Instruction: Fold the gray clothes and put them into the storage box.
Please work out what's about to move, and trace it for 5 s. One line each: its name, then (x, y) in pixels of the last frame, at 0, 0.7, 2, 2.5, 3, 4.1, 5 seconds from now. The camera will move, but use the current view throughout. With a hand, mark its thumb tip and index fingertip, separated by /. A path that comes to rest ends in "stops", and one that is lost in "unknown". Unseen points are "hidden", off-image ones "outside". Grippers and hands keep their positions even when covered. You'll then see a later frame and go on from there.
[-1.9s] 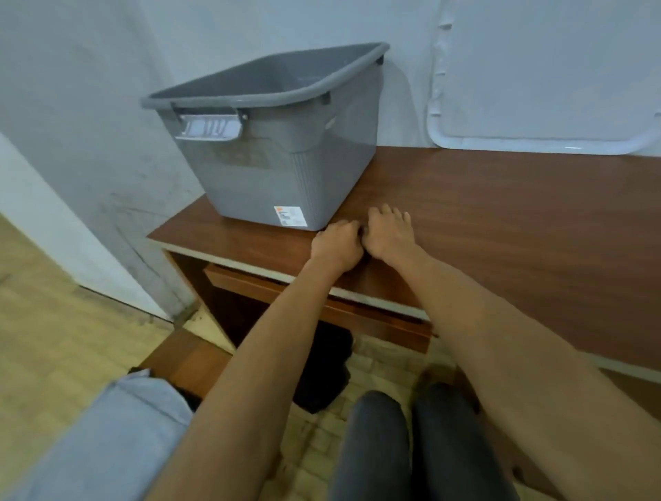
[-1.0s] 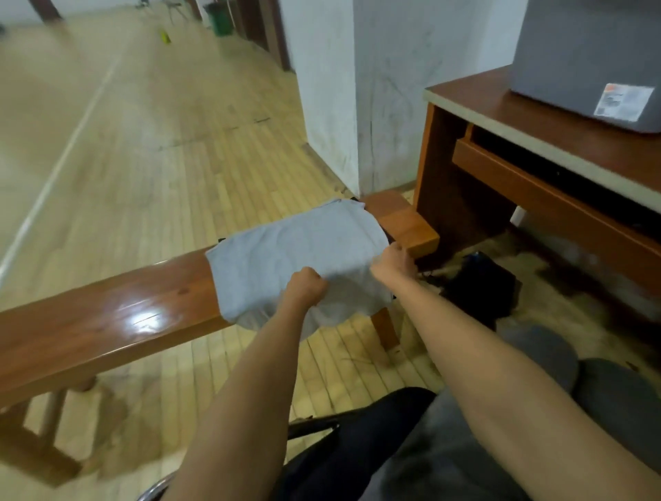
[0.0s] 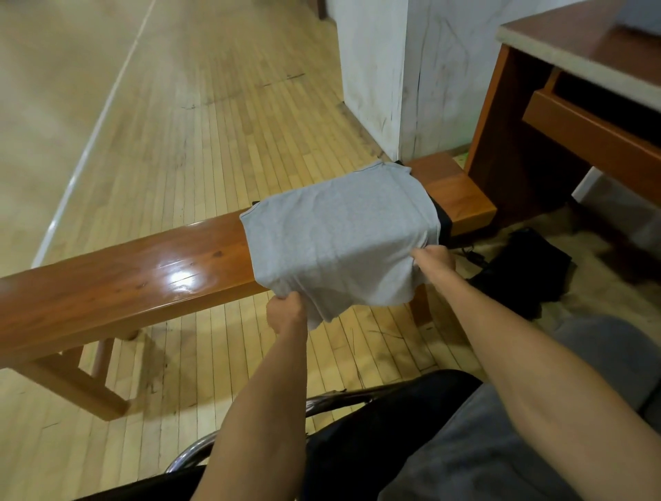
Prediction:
gray sleeveless shirt: (341, 236) (336, 231) (342, 229) (337, 222) (347, 195) (532, 102) outside
left hand: (293, 293)/(296, 301) (352, 273)/(395, 301) unknown
right hand: (415, 254)/(416, 264) (378, 260)/(376, 265) (421, 231)/(427, 244) (401, 224)/(424, 223) (417, 155)/(423, 161) outside unknown

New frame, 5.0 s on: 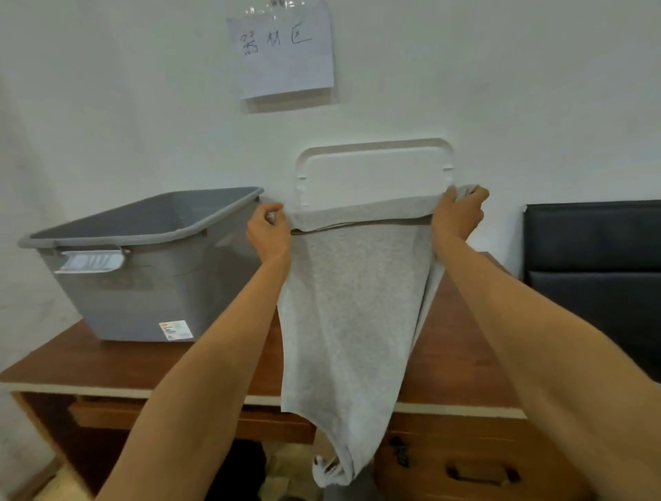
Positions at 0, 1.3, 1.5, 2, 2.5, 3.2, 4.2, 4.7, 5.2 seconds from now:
gray sleeveless shirt: (351, 320) (350, 350) (349, 350) (348, 352) (340, 339) (347, 344) (350, 350) (352, 370) (351, 370)
left hand: (276, 216)/(280, 208) (316, 266)/(321, 258) (335, 273)/(330, 268) (346, 282)/(338, 277) (380, 312)/(377, 303) (382, 305)/(375, 300) (316, 331)/(307, 322) (287, 348)/(277, 335) (329, 336)/(324, 323)
right hand: (456, 191)/(464, 195) (384, 269)/(380, 268) (361, 272)/(374, 268) (378, 274)/(385, 270) (387, 307)/(398, 311) (379, 307)/(376, 311) (404, 348)/(417, 350) (446, 385)/(459, 397) (396, 329)/(401, 322)

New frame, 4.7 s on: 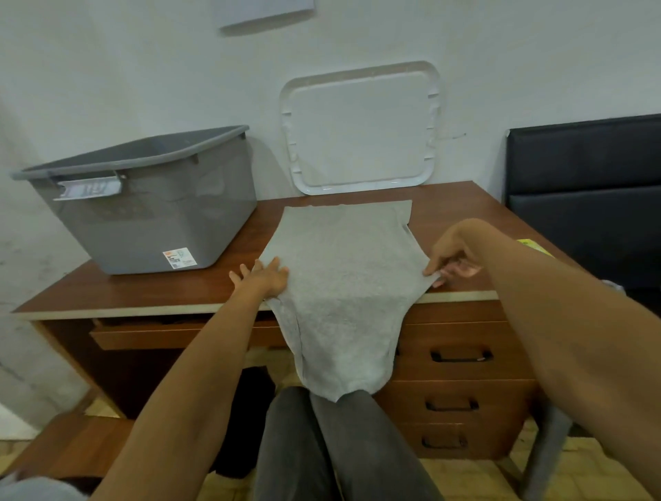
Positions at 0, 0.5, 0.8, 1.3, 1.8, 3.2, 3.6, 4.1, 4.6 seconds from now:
gray sleeveless shirt: (346, 279) (345, 282) (345, 282) (350, 283) (353, 287) (360, 269) (360, 268) (355, 260) (355, 275)
left hand: (285, 267)/(275, 259) (323, 254)/(318, 246) (334, 247)/(328, 238) (342, 243)/(332, 233) (333, 221)/(333, 215) (323, 201)/(318, 204) (337, 224)/(331, 220) (320, 252)/(311, 244) (313, 270)/(302, 262)
right hand: (430, 280)/(441, 287) (385, 241)/(389, 237) (362, 241)/(372, 233) (381, 228)/(403, 228) (373, 218)/(383, 213) (363, 198)/(373, 190) (362, 222)/(376, 216) (379, 240)/(396, 228) (398, 262)/(420, 258)

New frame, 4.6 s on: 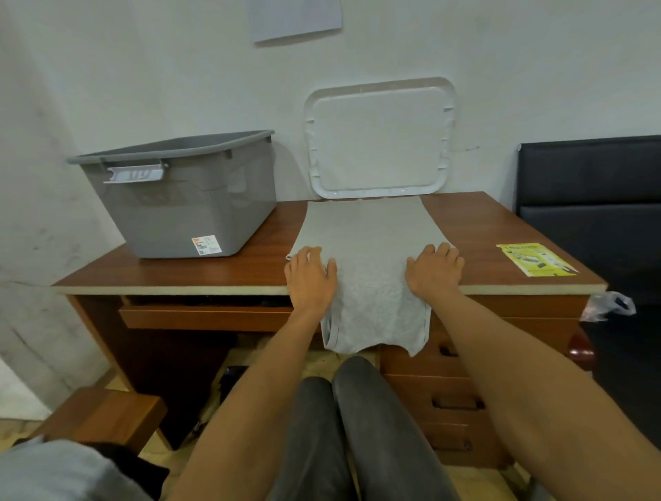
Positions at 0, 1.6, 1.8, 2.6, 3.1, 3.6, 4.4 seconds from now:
gray sleeveless shirt: (370, 267) (371, 235) (372, 230) (368, 232) (368, 233) (367, 232) (367, 223)
left hand: (332, 260)/(321, 252) (333, 209)/(331, 206) (341, 205)/(338, 205) (335, 209)/(331, 210) (346, 215)/(347, 212) (343, 224)/(333, 222) (311, 245)/(296, 250)
right hand: (411, 256)/(432, 255) (402, 209)/(411, 212) unknown

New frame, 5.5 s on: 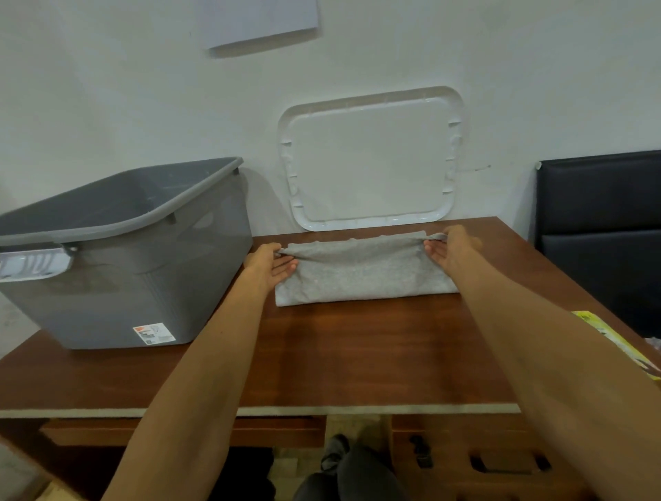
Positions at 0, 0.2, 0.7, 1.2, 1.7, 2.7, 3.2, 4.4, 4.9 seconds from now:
gray sleeveless shirt: (364, 269) (362, 263) (354, 261) (361, 263) (363, 275) (372, 319) (375, 320) (419, 313) (428, 318)
left hand: (286, 249)/(286, 254) (289, 237)/(291, 244) (298, 236)/(297, 241) (357, 251)/(348, 243) (357, 261)/(341, 251) (321, 305)/(316, 302) (270, 311)/(258, 309) (421, 251)/(417, 254) (428, 270)/(435, 273)
right hand: (444, 236)/(440, 235) (433, 222)/(428, 223) (413, 228)/(411, 228) (360, 249)/(368, 239) (360, 260)/(371, 247) (328, 319)/(336, 304) (268, 359)/(277, 346) (462, 299)/(452, 296) (462, 307)/(463, 316)

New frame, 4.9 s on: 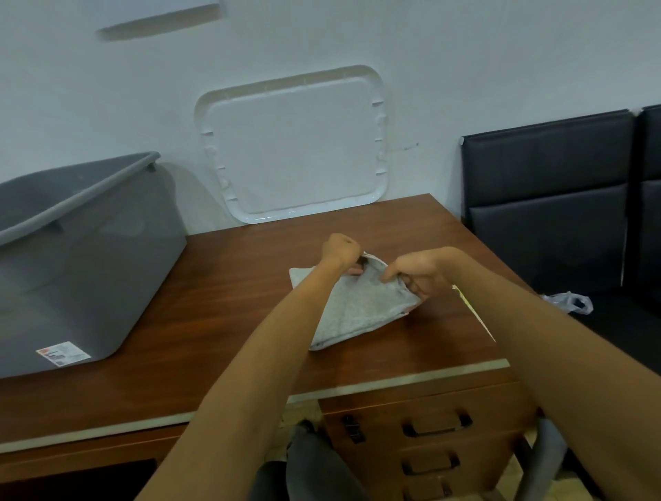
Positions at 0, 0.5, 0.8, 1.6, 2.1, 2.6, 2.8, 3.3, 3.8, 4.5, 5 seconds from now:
gray sleeveless shirt: (356, 302) (339, 298) (350, 299) (328, 302) (295, 321) (286, 277) (270, 250) (185, 130) (46, 135) (79, 224) (81, 234)
left hand: (355, 253)/(362, 256) (311, 217)/(312, 217) (342, 233)/(352, 238) (321, 272)/(294, 269) (276, 299)/(245, 311) (251, 257)/(245, 264) (233, 229)/(231, 241) (128, 91)/(138, 119) (0, 112)/(5, 137) (47, 211)/(46, 222) (46, 236)/(35, 242)
right hand: (384, 287)/(387, 295) (341, 270)/(336, 275) (373, 286)/(373, 291) (358, 272)/(364, 273) (317, 298)/(340, 291) (306, 250)/(311, 257) (286, 221)/(294, 230) (204, 101)/(225, 121) (73, 101)/(73, 104) (99, 207)/(111, 211) (101, 221)/(132, 219)

